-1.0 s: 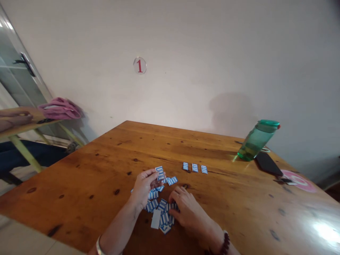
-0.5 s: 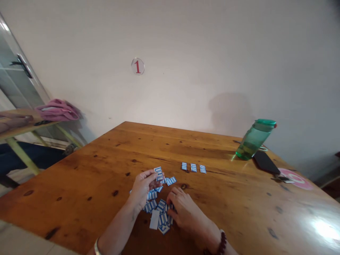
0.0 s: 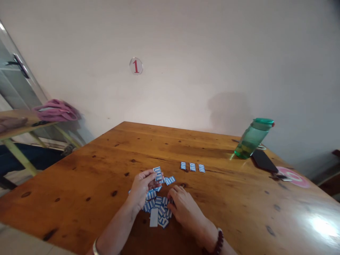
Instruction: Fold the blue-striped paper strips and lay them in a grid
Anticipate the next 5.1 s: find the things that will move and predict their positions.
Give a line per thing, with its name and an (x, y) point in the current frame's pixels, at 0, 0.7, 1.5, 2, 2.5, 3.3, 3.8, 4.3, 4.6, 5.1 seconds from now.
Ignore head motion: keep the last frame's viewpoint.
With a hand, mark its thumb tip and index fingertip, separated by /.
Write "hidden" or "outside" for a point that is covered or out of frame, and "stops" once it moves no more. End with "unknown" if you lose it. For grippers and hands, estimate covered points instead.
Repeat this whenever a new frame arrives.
blue-striped paper piece: (158, 174) (158, 174) (158, 173) (158, 174) (161, 176) (165, 179) (166, 182) (167, 182) (168, 182) (170, 182)
left hand: (159, 174)/(158, 173) (159, 173)/(158, 173) (160, 174)/(159, 173) (159, 173)/(159, 172) (163, 175)/(163, 175) (166, 179)/(165, 180) (169, 181)/(164, 184) (170, 180)/(169, 183) (167, 177)/(167, 168) (172, 182)/(171, 188)
right hand: (170, 203)/(168, 202) (175, 198)/(171, 196) (169, 196)/(167, 190) (168, 194)/(165, 192) (170, 182)/(173, 178) (176, 176)/(179, 183) (173, 180)/(176, 185) stops

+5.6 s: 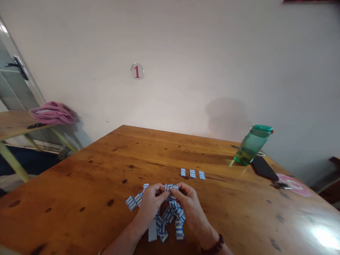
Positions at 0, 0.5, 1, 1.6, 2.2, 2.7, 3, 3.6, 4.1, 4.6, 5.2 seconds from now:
blue-striped paper piece: (169, 190) (173, 189) (170, 191) (171, 193) (170, 193) (170, 192) (171, 192) (166, 186) (147, 174) (143, 173) (143, 173)
left hand: (173, 192)/(168, 197) (169, 190)/(169, 185) (172, 192)/(174, 193) (173, 192)/(171, 196) (172, 190)/(173, 194) (173, 192)/(172, 196) (173, 191)/(172, 196) (168, 187)/(168, 187) (150, 176)/(146, 175) (145, 174)/(142, 174) (146, 174)/(143, 174)
right hand: (172, 189)/(172, 193) (177, 184)/(177, 190) (175, 187)/(176, 192) (173, 188)/(175, 193) (172, 189)/(175, 193) (172, 189)/(175, 193) (171, 189)/(175, 193) (175, 185)/(174, 188) (179, 202)/(176, 210) (171, 201)/(162, 192) (164, 202)/(159, 197)

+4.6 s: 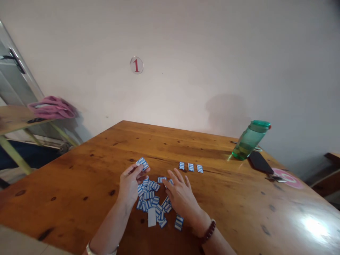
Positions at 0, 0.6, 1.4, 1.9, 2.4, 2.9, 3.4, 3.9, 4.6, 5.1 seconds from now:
blue-striped paper piece: (142, 165) (143, 165) (143, 165) (149, 169) (163, 179) (166, 183) (166, 183) (167, 184) (168, 182) (170, 182)
blue-striped paper piece: hidden hidden hidden (160, 181) (170, 183) (170, 184) (170, 185) (170, 186) hidden hidden
left hand: (145, 166)/(142, 166) (146, 166)/(142, 166) (146, 166)/(142, 166) (151, 169)/(149, 169) (167, 180)/(165, 181) (173, 186)/(171, 185) (170, 180)/(169, 186) (171, 182)/(169, 187) (169, 180)/(164, 182) (169, 179)/(165, 184)
right hand: (170, 191)/(161, 184) (163, 193)/(158, 188) (155, 187)/(152, 184) (162, 182)/(163, 183) (173, 184)/(169, 186) (170, 182)/(172, 180) (172, 178)/(175, 180) (172, 179)/(175, 181) (167, 181)/(168, 183) (170, 182)/(169, 183)

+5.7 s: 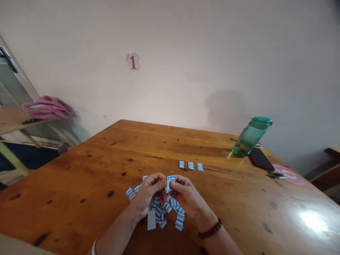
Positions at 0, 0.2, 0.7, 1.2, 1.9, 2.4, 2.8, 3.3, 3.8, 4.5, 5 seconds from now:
blue-striped paper piece: (171, 183) (170, 184) (170, 183) (168, 181) (181, 185) (181, 187) (181, 187) (180, 187) (181, 187) (178, 182) (175, 183)
left hand: (168, 180)/(165, 185) (169, 180)/(165, 184) (169, 181)/(165, 183) (168, 178)/(166, 182) (170, 190)/(175, 174) (170, 199)/(175, 180) (172, 203)/(174, 183) (173, 205)/(175, 182) (175, 206)/(175, 183) (177, 188)/(176, 187) (176, 186)/(173, 188)
right hand: (171, 183)/(170, 185) (171, 183)/(170, 185) (170, 183)/(170, 185) (168, 181)/(169, 184) (186, 186)/(183, 190) (185, 187)/(181, 190) (184, 187)/(180, 189) (184, 188)/(181, 190) (184, 187)/(181, 190) (178, 184)/(179, 187) (174, 187)/(176, 190)

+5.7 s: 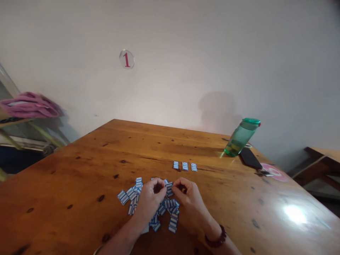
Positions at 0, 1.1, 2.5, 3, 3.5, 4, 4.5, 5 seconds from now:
blue-striped paper piece: (169, 189) (175, 176) (173, 178) (175, 176) stops
left hand: (168, 188)/(167, 190) (157, 178)/(158, 178) (141, 170)/(142, 169) (154, 176)/(155, 178) (155, 177)/(156, 179) (156, 178)/(157, 179) (160, 178)/(164, 180) (165, 181)/(169, 182)
right hand: (172, 188)/(173, 193) (180, 176)/(179, 178) (174, 176)/(172, 176) (175, 201)/(170, 201) (174, 205)/(169, 201) (175, 205)/(168, 200) (164, 188)/(163, 196) (163, 188)/(164, 198)

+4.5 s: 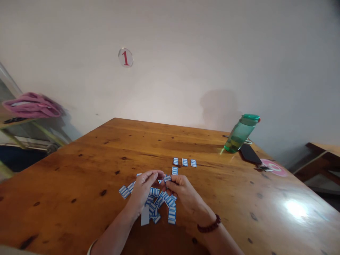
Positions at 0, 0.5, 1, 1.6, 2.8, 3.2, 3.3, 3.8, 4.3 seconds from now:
blue-striped paper piece: (166, 180) (162, 178) (149, 172) (151, 173) (162, 180) (162, 180) (163, 181) stops
left hand: (159, 173)/(164, 175) (164, 176)/(169, 176) (147, 168)/(154, 169) (151, 170)/(155, 169) (168, 181)/(165, 182) (166, 179)/(165, 179) (167, 180)/(167, 180) (168, 180)/(168, 182) (169, 180)/(171, 182)
right hand: (164, 183)/(163, 190) (163, 182)/(164, 192) (175, 215)/(169, 203) (172, 213)/(167, 209) (169, 177)/(172, 180) (170, 176)/(173, 181) (169, 178)/(171, 182) stops

